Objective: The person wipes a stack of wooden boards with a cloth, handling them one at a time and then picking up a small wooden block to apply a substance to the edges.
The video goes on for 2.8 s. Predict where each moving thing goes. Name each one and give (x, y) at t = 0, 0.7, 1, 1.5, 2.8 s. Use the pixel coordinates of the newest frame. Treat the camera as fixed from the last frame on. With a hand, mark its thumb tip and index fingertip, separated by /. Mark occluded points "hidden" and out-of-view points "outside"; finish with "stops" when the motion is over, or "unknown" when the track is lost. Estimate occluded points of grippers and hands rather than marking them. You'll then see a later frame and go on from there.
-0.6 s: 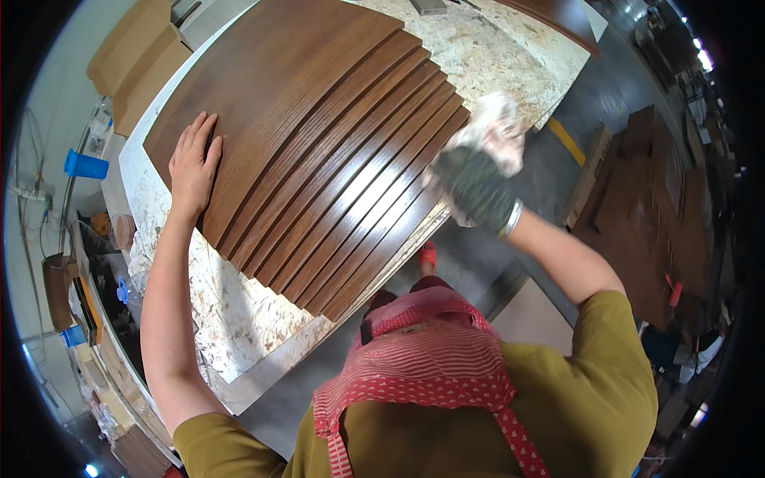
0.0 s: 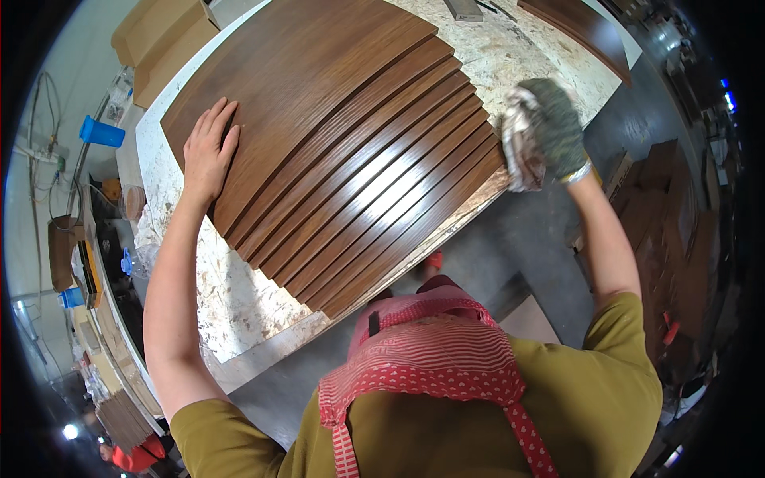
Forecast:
stained white cloth: (521, 141) (525, 144) (512, 145) (531, 160) (354, 237)
left hand: (236, 128)/(231, 102) (235, 129)/(234, 103) (234, 125)/(236, 100) (237, 120)/(238, 96) (251, 107)/(250, 86)
right hand: (527, 110)/(520, 93) (519, 117)/(506, 99) (518, 125)/(500, 107) (541, 120)/(530, 104) (327, 281)/(318, 258)

